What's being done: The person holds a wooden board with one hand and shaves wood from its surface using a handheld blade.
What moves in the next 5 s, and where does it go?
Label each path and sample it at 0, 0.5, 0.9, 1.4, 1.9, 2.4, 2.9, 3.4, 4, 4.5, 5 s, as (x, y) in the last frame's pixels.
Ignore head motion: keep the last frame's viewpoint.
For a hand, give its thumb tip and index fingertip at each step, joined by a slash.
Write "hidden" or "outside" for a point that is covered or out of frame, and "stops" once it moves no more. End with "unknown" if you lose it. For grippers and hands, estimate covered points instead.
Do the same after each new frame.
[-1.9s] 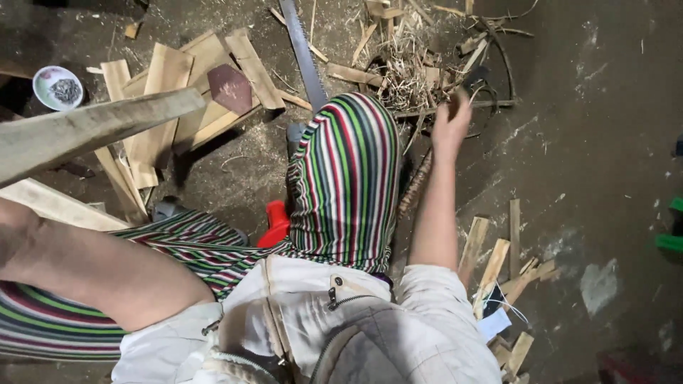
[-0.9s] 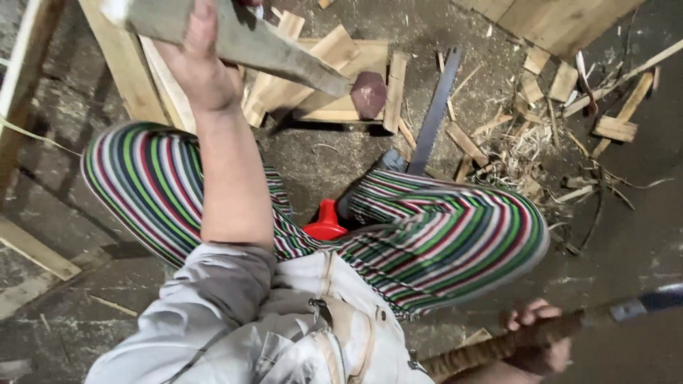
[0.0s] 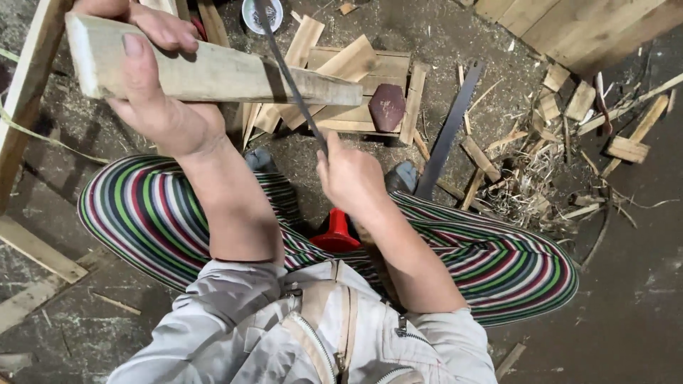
tapered pale wooden board: (208, 73) (209, 68) (213, 73) (215, 83) (210, 80) (216, 77) (214, 76) (217, 79) (221, 85) stops
machete with wooden handle: (309, 119) (307, 118) (304, 121) (294, 128) (310, 121) (310, 125) (302, 120) (338, 121) (315, 129) (311, 133) (319, 130)
left hand: (139, 39)/(126, 14) (139, 46)/(122, 20) (130, 48)/(117, 23) (129, 54)/(114, 28) (126, 53)/(114, 30) (122, 54)/(115, 32) (119, 54)/(112, 27) (123, 55)/(129, 36) (117, 72)/(120, 42) (132, 85)/(130, 53) (124, 73)/(125, 36)
right hand: (320, 155)/(328, 135) (322, 155)/(322, 145) (317, 158)/(317, 147) (315, 159)/(317, 147) (320, 156)/(322, 149) (323, 160)/(323, 153) (321, 162)/(322, 152) (338, 147)/(338, 148) (326, 161)/(326, 156) (327, 164)/(322, 159) (330, 162)/(326, 162)

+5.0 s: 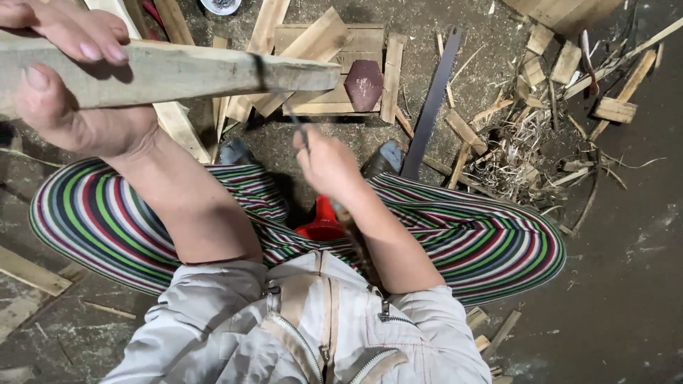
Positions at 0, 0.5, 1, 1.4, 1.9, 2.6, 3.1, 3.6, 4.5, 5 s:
tapered pale wooden board: (165, 73) (157, 63) (151, 61) (162, 68) (166, 72) (136, 28) (152, 62) (153, 75) (151, 58) (148, 66)
machete with wooden handle: (290, 113) (299, 106) (320, 100) (318, 108) (325, 103) (324, 96) (304, 97) (346, 95) (272, 121) (276, 112)
left hand: (39, 64)/(30, 19) (22, 47)/(13, 2) (26, 44)/(14, 4) (41, 57)/(30, 15) (43, 61)/(20, 15) (173, 35)/outside (114, 46)/(114, 16) (18, 96)/(17, 57) (111, 27)/outside (97, 46)/(74, 22)
right hand: (304, 146)/(300, 147) (307, 135)/(307, 134) (319, 127)/(321, 131) (318, 129)/(320, 133) (322, 128)/(325, 134) (324, 125)/(327, 131) (315, 136)/(322, 128) (345, 127)/(349, 118) (296, 159)/(295, 146) (303, 155)/(303, 145)

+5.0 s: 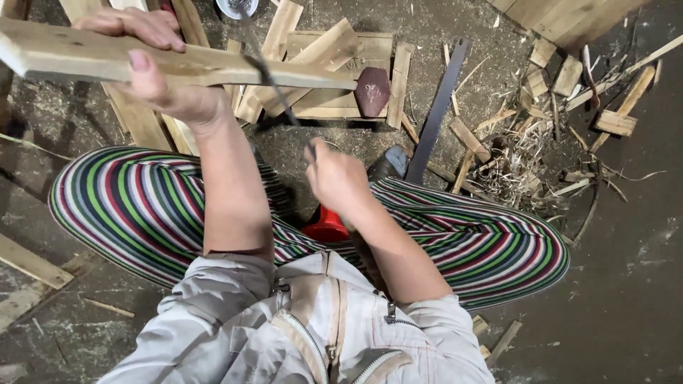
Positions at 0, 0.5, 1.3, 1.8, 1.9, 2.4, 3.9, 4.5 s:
tapered pale wooden board: (181, 66) (178, 63) (171, 59) (170, 60) (168, 58) (201, 60) (191, 70) (183, 73)
machete with wooden handle: (290, 115) (308, 117) (285, 123) (285, 111) (304, 114) (306, 111) (311, 104) (319, 106)
left hand: (137, 46)/(117, 24) (111, 52)/(111, 21) (101, 54)/(104, 24) (102, 47)/(98, 31) (110, 52)/(108, 31) (154, 35)/(177, 14) (126, 35)/(146, 26) (104, 36)/(127, 28)
right hand: (315, 157)/(315, 148) (321, 150)/(320, 145) (307, 163)/(307, 151) (311, 158)/(310, 149) (317, 148)/(318, 145) (321, 153)/(321, 142) (320, 140)/(319, 139) (321, 141)/(321, 147)

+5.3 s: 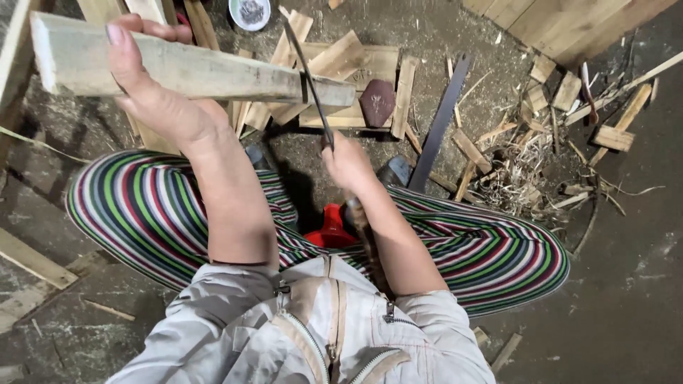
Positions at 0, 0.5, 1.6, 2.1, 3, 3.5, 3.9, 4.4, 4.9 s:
tapered pale wooden board: (192, 70) (190, 73) (201, 60) (180, 81) (177, 63) (226, 51) (209, 73) (211, 74) (204, 73)
machete with wooden handle: (321, 114) (333, 116) (342, 117) (342, 115) (396, 110) (341, 113) (340, 117) (323, 121) (320, 121)
left hand: (119, 39)/(139, 28) (115, 41)/(136, 31) (183, 36)/(204, 29) (124, 69)/(154, 41) (93, 59)/(128, 24) (196, 67)/(178, 21) (166, 45)/(159, 45) (153, 49)/(146, 31) (156, 56)/(150, 42)
right hand: (324, 149)/(324, 150) (333, 145)/(335, 151) (340, 143)/(340, 147) (341, 142)/(342, 143) (389, 131)/(387, 139) (342, 150)/(336, 148) (342, 147)/(344, 147) (333, 149)/(334, 141) (327, 152)/(326, 153)

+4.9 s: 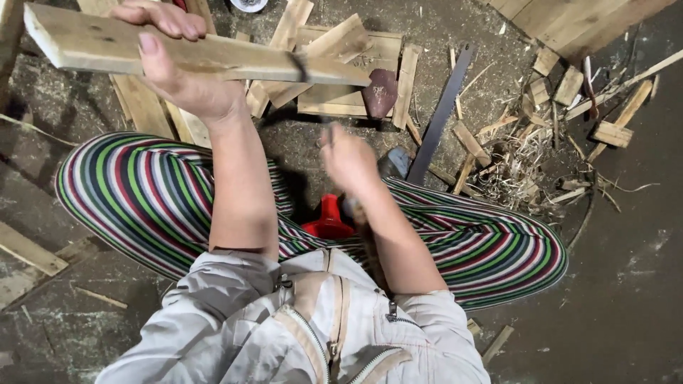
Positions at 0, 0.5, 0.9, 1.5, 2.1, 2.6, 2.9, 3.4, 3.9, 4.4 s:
tapered pale wooden board: (203, 57) (190, 58) (195, 55) (197, 55) (200, 58) (198, 62) (193, 62) (192, 58) (196, 56) (200, 42)
machete with wooden handle: (320, 111) (289, 114) (325, 105) (299, 117) (322, 114) (308, 114) (324, 107) (334, 108) (323, 113) (347, 109)
left hand: (153, 37)/(146, 22) (134, 36)/(135, 25) (151, 36)/(142, 19) (147, 34)/(146, 24) (151, 37)/(145, 21) (145, 41)/(144, 28) (133, 38)/(136, 27) (136, 38)/(137, 27) (123, 28)/(131, 18) (164, 23)/(187, 21)
right hand: (328, 142)/(327, 144) (305, 156)/(305, 150) (327, 144)/(325, 146) (313, 156)/(308, 152) (331, 147)/(326, 148) (318, 150)/(314, 155) (327, 136)/(328, 142) (333, 138)/(335, 143) (326, 140)/(329, 142) (346, 137)/(347, 138)

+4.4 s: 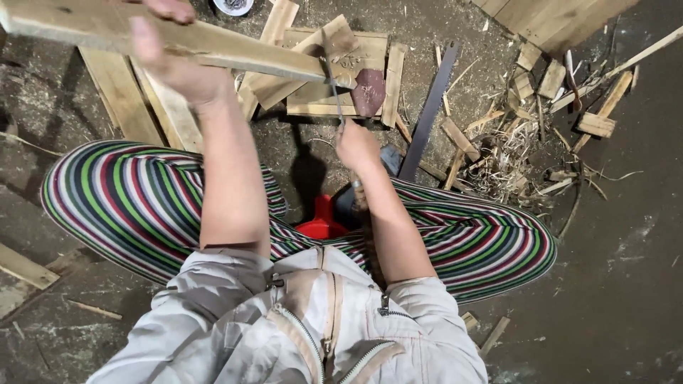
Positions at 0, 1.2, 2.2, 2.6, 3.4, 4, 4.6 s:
tapered pale wooden board: (187, 41) (181, 71) (152, 40) (178, 38) (182, 37) (151, 40) (174, 53)
machete with wooden handle: (338, 107) (380, 105) (309, 105) (318, 99) (330, 102) (327, 97) (295, 106)
left hand: (149, 22)/(173, 20) outside/(29, 56) (167, 24)/(171, 16) (159, 20)/(166, 10) (155, 15)/(177, 19) (166, 21)/(178, 27) (132, 29)/(150, 32)
right hand: (337, 135)/(339, 136) (372, 126)/(370, 136) (309, 133)/(313, 142) (319, 131)/(322, 134) (334, 137)/(330, 135) (333, 128)/(337, 125) (313, 140)/(318, 132)

